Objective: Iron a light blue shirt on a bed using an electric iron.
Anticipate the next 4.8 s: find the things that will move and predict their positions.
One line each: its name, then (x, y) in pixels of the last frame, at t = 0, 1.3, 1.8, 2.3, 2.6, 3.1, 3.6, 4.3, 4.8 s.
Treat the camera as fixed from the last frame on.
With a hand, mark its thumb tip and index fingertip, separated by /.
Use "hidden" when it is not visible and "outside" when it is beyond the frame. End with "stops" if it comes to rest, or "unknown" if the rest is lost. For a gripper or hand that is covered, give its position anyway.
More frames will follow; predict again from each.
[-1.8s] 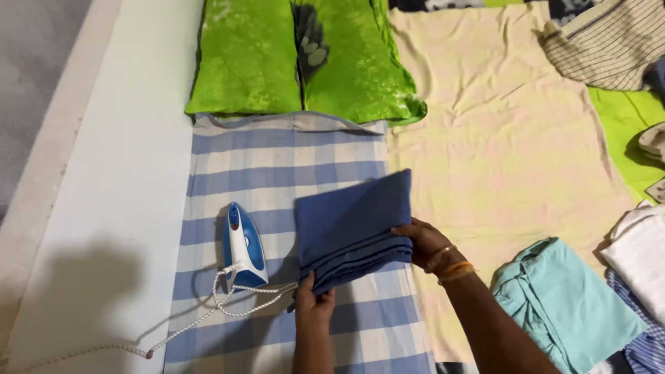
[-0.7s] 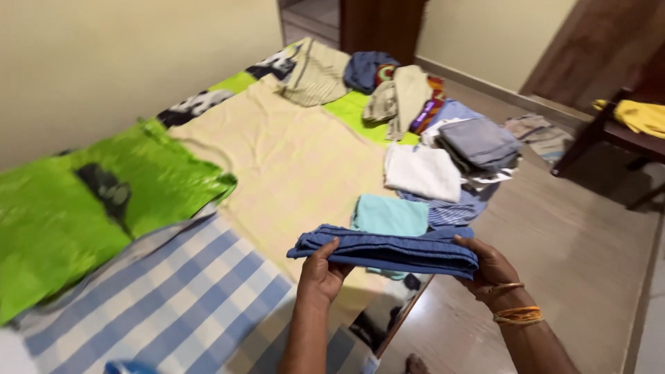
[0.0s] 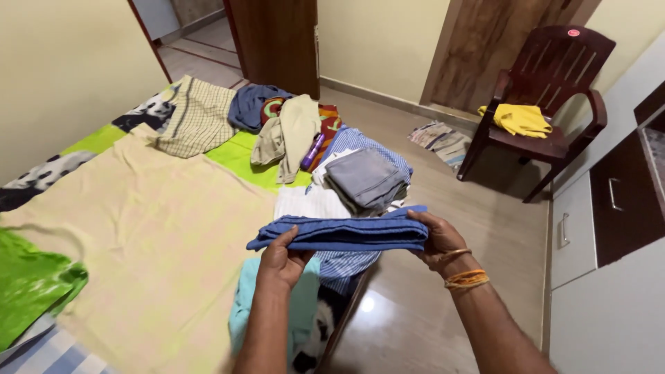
folded dark blue garment: (341, 233) (378, 170) (372, 169) (357, 166) stops
light blue shirt: (291, 306) (291, 306) (291, 306) (291, 306) (278, 275) (268, 277) (239, 277) outside outside
left hand: (295, 228)/(297, 224) (369, 159)/(370, 162) (360, 178)/(359, 182) (294, 290)/(279, 315) (279, 307)/(277, 319) (242, 280)/(234, 276) (196, 269)/(186, 272) outside outside
right hand: (410, 211)/(404, 215) (413, 125)/(413, 131) (394, 135)/(396, 127) (319, 248)/(315, 248) (281, 288)/(274, 284) (247, 263)/(235, 261) (221, 218)/(217, 221) outside outside

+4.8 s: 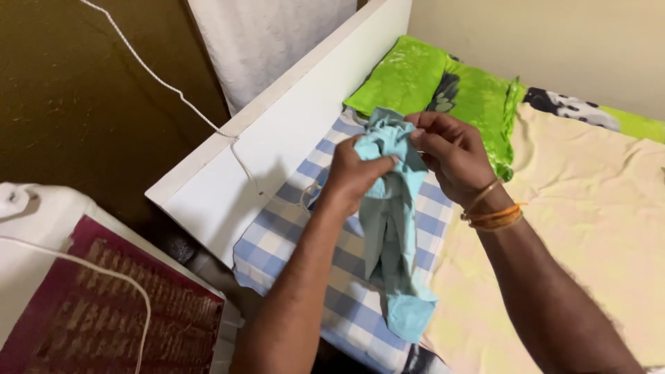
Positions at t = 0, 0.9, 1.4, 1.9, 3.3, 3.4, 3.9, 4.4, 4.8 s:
light blue shirt: (393, 213) (367, 210) (416, 184) (424, 258) (372, 245) (383, 231) (366, 231) (370, 221) (371, 218)
left hand: (396, 160)/(393, 146) (341, 90)/(347, 79) (303, 100)/(309, 95) (310, 141)/(313, 142) (326, 193)/(327, 191) (334, 183)/(334, 176) (366, 145)/(373, 150) (368, 142)/(364, 131) (375, 126)/(370, 116)
right hand: (418, 138)/(411, 126) (413, 208)/(413, 211) (485, 137)/(480, 139) (511, 169)/(504, 172) (413, 178)/(414, 174) (428, 146)/(434, 140) (364, 158)/(370, 155) (403, 156)/(407, 146) (401, 140)/(413, 134)

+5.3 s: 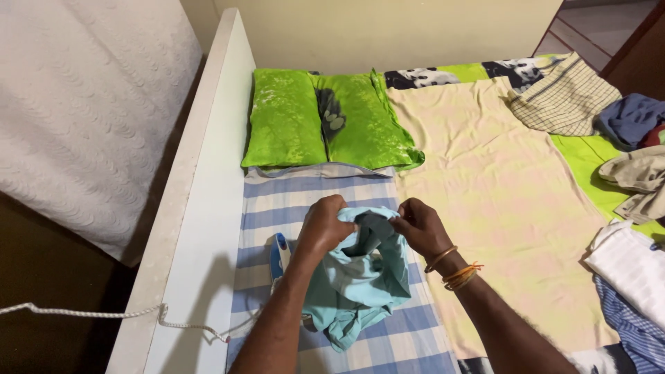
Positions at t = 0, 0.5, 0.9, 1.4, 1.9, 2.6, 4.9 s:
light blue shirt: (359, 278) (356, 285) (360, 275) (345, 284) (339, 267) (315, 243) (474, 203)
left hand: (355, 227)/(344, 214) (354, 218)/(345, 209) (352, 225)/(326, 221) (343, 202)/(345, 218) (308, 209)/(300, 221) (279, 149)/(281, 138) (403, 171)/(414, 158)
right hand: (392, 220)/(400, 219) (386, 244)/(380, 238) (403, 201)/(394, 196) (349, 216)/(334, 204) (380, 264)/(387, 240) (347, 248)/(339, 235) unknown

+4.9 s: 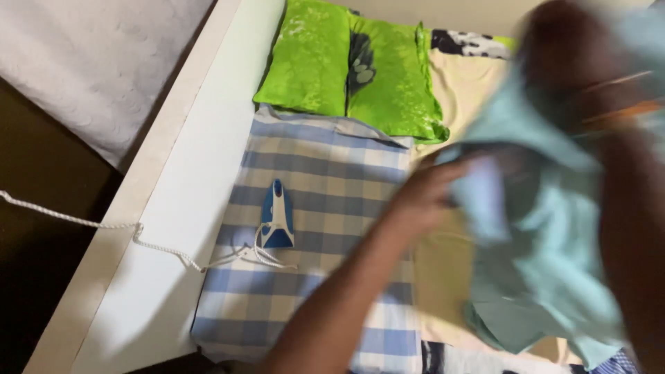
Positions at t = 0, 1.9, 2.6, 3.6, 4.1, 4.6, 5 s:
light blue shirt: (540, 229) (518, 217) (438, 210) (428, 201) (426, 204) (440, 222) (439, 229)
left hand: (461, 164)/(479, 150) (489, 241)/(495, 238) (339, 273)/(338, 276) unknown

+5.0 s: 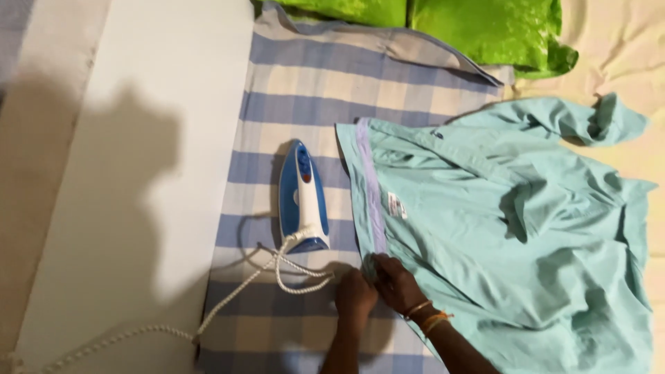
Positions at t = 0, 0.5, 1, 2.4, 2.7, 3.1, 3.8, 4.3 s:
light blue shirt: (504, 234) (504, 245) (505, 234) (507, 228) (501, 261) stops
blue and white electric iron: (302, 198) (302, 198) (302, 198) (302, 198) (302, 198) (309, 200) (370, 287) (360, 259)
left hand: (367, 278)/(362, 278) (367, 278)/(359, 286) (370, 279)/(364, 271) (377, 276)/(369, 225) (364, 274)/(369, 254) (366, 321)/(366, 292) (396, 278)/(373, 261) (381, 262)/(367, 261)
right hand: (379, 278)/(376, 255) (376, 294)/(373, 283) (380, 249)/(381, 232) (357, 141)/(363, 120) (351, 176)/(355, 174) (317, 202)/(324, 218) (372, 309)/(379, 303) (366, 273)/(369, 271)

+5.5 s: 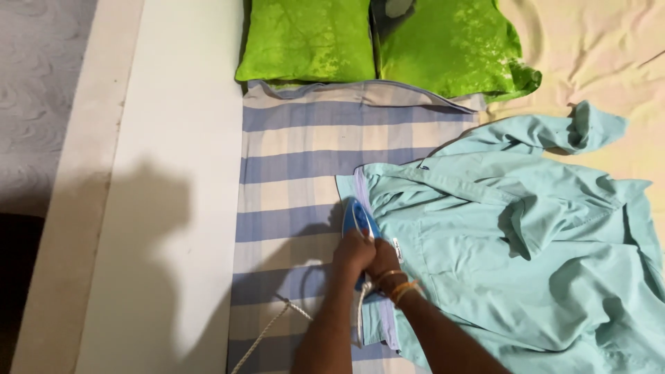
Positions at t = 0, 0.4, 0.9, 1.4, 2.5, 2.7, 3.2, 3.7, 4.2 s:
blue and white electric iron: (363, 245) (372, 308) (375, 318) (364, 269) (354, 197) (353, 201) (353, 196) (364, 261) (370, 324)
left hand: (370, 234)/(358, 238) (384, 305)/(371, 303) (387, 319)/(376, 315) (376, 269)/(365, 267) (362, 187)/(354, 189) (362, 190)/(355, 193) (361, 184)/(357, 191) (373, 251)/(370, 250) (381, 310)/(376, 309)
right hand: (358, 250)/(367, 248) (370, 319)/(377, 312) (372, 337)/(381, 327) (360, 286)/(371, 279) (352, 202)/(360, 202) (351, 208)/(360, 206) (351, 203)/(358, 202) (360, 276)/(370, 266) (367, 335)/(377, 330)

